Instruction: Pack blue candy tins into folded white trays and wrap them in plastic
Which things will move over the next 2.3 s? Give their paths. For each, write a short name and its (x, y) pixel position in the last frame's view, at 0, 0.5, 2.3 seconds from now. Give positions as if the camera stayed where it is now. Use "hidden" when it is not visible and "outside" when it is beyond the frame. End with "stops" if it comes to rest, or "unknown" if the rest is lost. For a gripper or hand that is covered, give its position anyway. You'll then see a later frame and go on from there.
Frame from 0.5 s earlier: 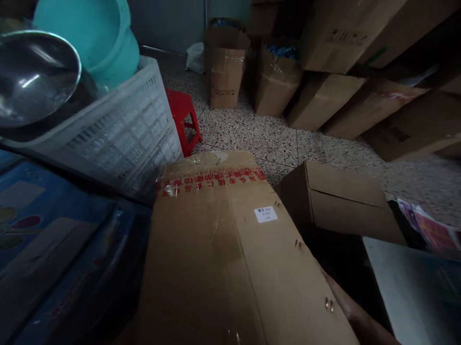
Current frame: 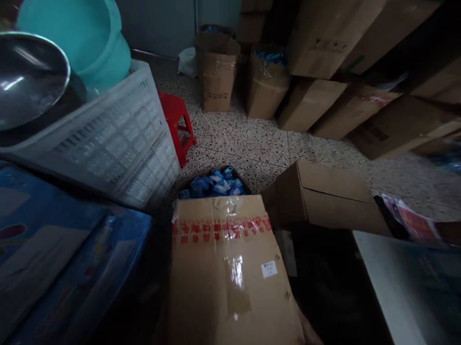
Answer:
large cardboard box with red-printed tape: hidden (221, 295) outside

